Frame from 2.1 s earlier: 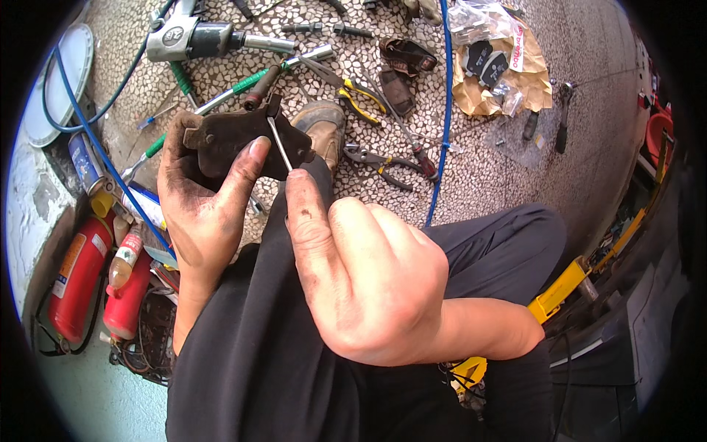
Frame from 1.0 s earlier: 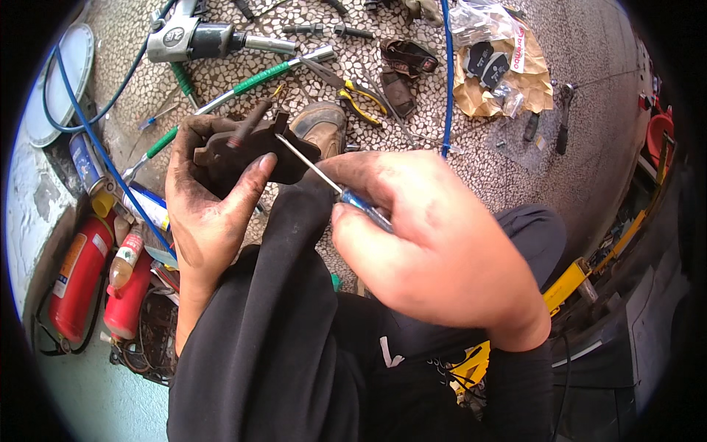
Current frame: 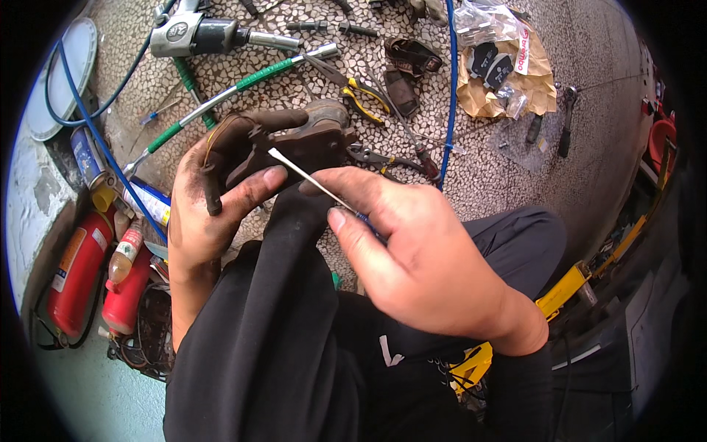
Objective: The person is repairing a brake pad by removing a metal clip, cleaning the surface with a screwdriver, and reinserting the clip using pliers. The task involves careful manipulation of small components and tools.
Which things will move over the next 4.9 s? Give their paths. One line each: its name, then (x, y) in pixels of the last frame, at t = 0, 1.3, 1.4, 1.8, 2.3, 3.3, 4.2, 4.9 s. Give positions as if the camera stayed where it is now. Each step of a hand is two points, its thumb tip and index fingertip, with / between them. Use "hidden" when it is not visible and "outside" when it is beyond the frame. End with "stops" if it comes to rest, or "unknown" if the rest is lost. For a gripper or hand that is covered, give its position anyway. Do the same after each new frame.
worn brake pad with clip and sensor wire: (292, 151) (286, 167) (282, 166) (283, 165) (294, 178) (323, 183) (320, 175) (313, 173)
blue-handled flathead screwdriver: (338, 200) (313, 253) (312, 254) (313, 258) (359, 228) (372, 239) (346, 248) (343, 244)
left hand: (286, 175)/(286, 118) (275, 212)/(276, 133) (275, 207)/(275, 132) (265, 193)/(274, 130) (290, 213)/(291, 136) (289, 190)/(289, 142) (286, 184)/(289, 140) (280, 179)/(289, 134)
right hand: (339, 222)/(324, 188) (323, 273)/(294, 238) (321, 277)/(288, 241) (330, 285)/(299, 243) (403, 252)/(374, 223) (425, 265)/(388, 220) (376, 235)/(429, 282) (394, 244)/(429, 281)

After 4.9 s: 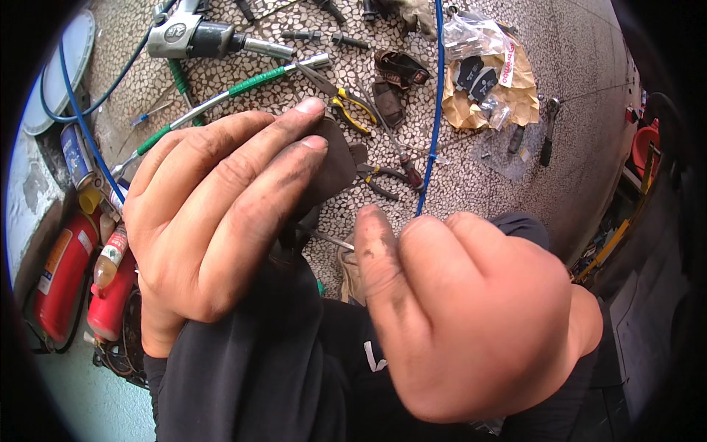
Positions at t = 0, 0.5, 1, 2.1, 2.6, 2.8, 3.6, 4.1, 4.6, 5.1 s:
worn brake pad with clip and sensor wire: (320, 177) (322, 162) (302, 149) (269, 109) (287, 142) (284, 148) (282, 136) (289, 145) (291, 153) (291, 145)
blue-handled flathead screwdriver: (346, 245) (340, 212) (314, 200) hidden hidden hidden hidden hidden hidden hidden
yellow and black long-nose pliers: (338, 94) (338, 94) (338, 94) (338, 94) (358, 94) (362, 97) (401, 183) (384, 151) (345, 148) (349, 164)
left hand: (287, 181)/(300, 138) (305, 179)/(296, 122) (286, 159)/(281, 110) (263, 167)/(283, 102) (250, 186)/(315, 124) (244, 199)/(312, 129) (278, 171)/(296, 144) (290, 184)/(296, 130) (298, 201)/(299, 109) (316, 192)/(301, 95)
right hand: (392, 246)/(427, 279) (383, 226)/(422, 243) (360, 194)/(387, 209) (394, 168)/(395, 167) (348, 134)/(372, 101) (357, 141)/(382, 113) (440, 258)/(403, 203) (451, 202)/(445, 119) (437, 188)/(418, 105) (427, 197)/(417, 122)

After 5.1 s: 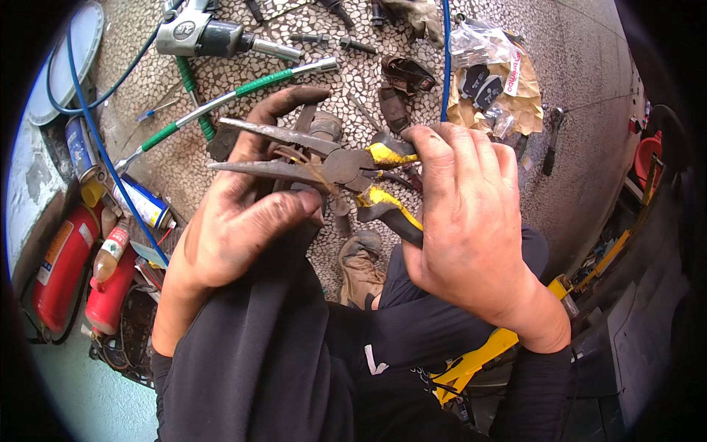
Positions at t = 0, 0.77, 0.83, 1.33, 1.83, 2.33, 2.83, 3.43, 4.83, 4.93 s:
worn brake pad with clip and sensor wire: (296, 149) (280, 162) (281, 161) (279, 168) (277, 167) (275, 169) (269, 163) (271, 167) (273, 160) (270, 158)
yellow and black long-nose pliers: (353, 170) (333, 174) (335, 172) (332, 181) (330, 181) (324, 184) (308, 186) (308, 186) (311, 167) (307, 164)
left hand: (320, 197)/(306, 99) (306, 195)/(304, 152) (305, 196)/(304, 152) (294, 205)/(305, 153) (291, 209)/(301, 151) (288, 210)/(299, 154) (290, 206)/(298, 148) (297, 203)/(289, 150) (297, 195)/(296, 145) (295, 196)/(298, 144)
right hand: (429, 203)/(421, 129) (400, 230)/(404, 136) (400, 231)/(404, 137) (400, 232)/(403, 140) (399, 236)/(405, 140) (399, 236)/(404, 142) (398, 234)/(402, 139) (401, 235)/(404, 136) (403, 219)/(392, 134) (401, 219)/(393, 133)

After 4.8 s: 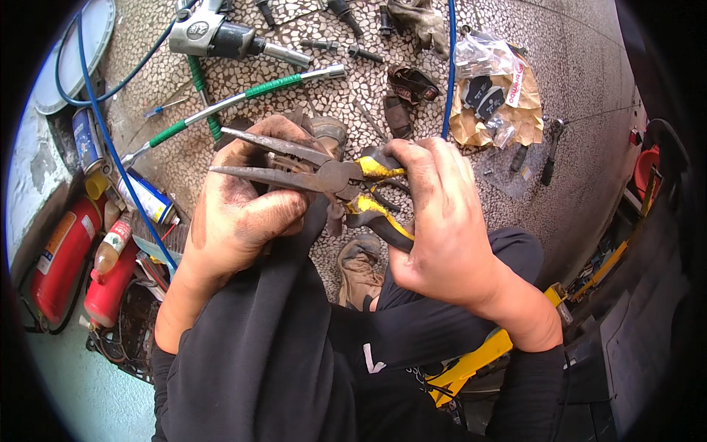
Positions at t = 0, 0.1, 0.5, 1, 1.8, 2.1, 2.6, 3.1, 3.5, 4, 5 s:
left hand: (306, 197)/(306, 150) (304, 198)/(308, 149) (303, 201)/(306, 148) (306, 199)/(306, 152) (304, 205)/(307, 150) (300, 209)/(304, 155) (295, 206)/(303, 162) (299, 205)/(308, 154) stops
right hand: (403, 224)/(396, 144) (401, 223)/(396, 142) (403, 226)/(399, 142) (402, 226)/(398, 142) (406, 216)/(395, 139) (399, 226)/(392, 146) (396, 228)/(389, 147) (397, 228)/(393, 146) (403, 209)/(397, 131) (397, 224)/(394, 148) (393, 230)/(389, 149)

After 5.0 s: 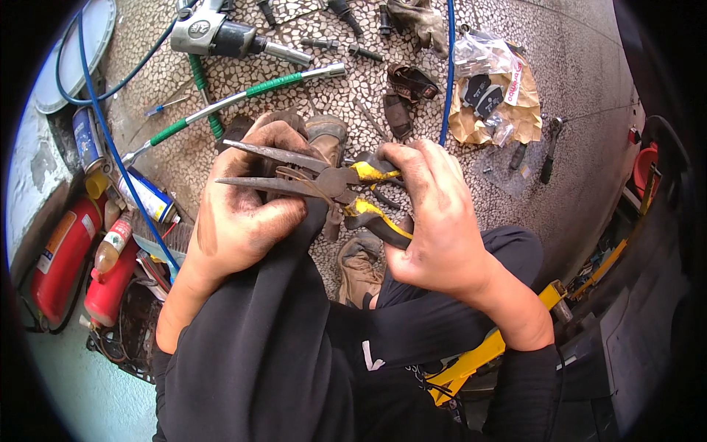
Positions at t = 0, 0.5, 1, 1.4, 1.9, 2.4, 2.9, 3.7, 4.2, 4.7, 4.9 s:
worn brake pad with clip and sensor wire: (285, 172) (289, 171) (291, 171) (292, 169) (291, 167) (294, 166) (290, 164) (286, 165) (284, 163) (282, 170) (279, 159)
yellow and black long-nose pliers: (339, 183) (343, 180) (344, 179) (343, 178) (341, 175) (344, 173) (340, 174) (340, 174) (337, 173) (335, 181) (332, 170)
left hand: (303, 204)/(304, 159) (303, 198)/(308, 161) (302, 199)/(312, 158) (302, 194)/(314, 152) (301, 197)/(311, 158) (312, 197)/(317, 152) (306, 196)/(312, 159) (305, 196)/(307, 148) (299, 197)/(305, 153) (295, 200)/(299, 157) (295, 195)/(301, 159)
right hand: (393, 226)/(389, 145) (398, 224)/(393, 144) (399, 222)/(395, 143) (398, 221)/(394, 143) (397, 220)/(394, 141) (406, 200)/(397, 127) (393, 216)/(392, 142) (391, 221)/(390, 141) (391, 221)/(389, 141) (389, 221)/(386, 141) (385, 214)/(387, 135)

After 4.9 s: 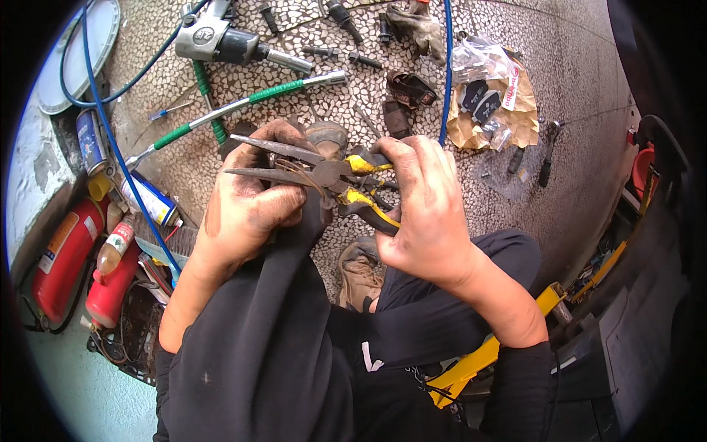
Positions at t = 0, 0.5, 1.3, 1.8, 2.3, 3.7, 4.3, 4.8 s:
worn brake pad with clip and sensor wire: (283, 164) (284, 161) (341, 162) (340, 161) (314, 154) (312, 159) (308, 147) (305, 139)
yellow and black long-nose pliers: (334, 175) (335, 172) (396, 163) (398, 158) (388, 161) (359, 168) (352, 161) (346, 146)
left hand: (298, 198)/(304, 164) (303, 191)/(309, 157) (373, 199)/(370, 94) (371, 196)/(368, 87) (356, 187)/(344, 99) (319, 183)/(329, 117) (325, 175)/(325, 112) (323, 161)/(323, 126)
right hand: (385, 217)/(386, 141) (388, 215)/(387, 138) (385, 195)/(389, 119) (374, 187)/(392, 98) (395, 183)/(402, 95) (402, 202)/(398, 128) (399, 195)/(395, 122) (394, 180)/(384, 118)

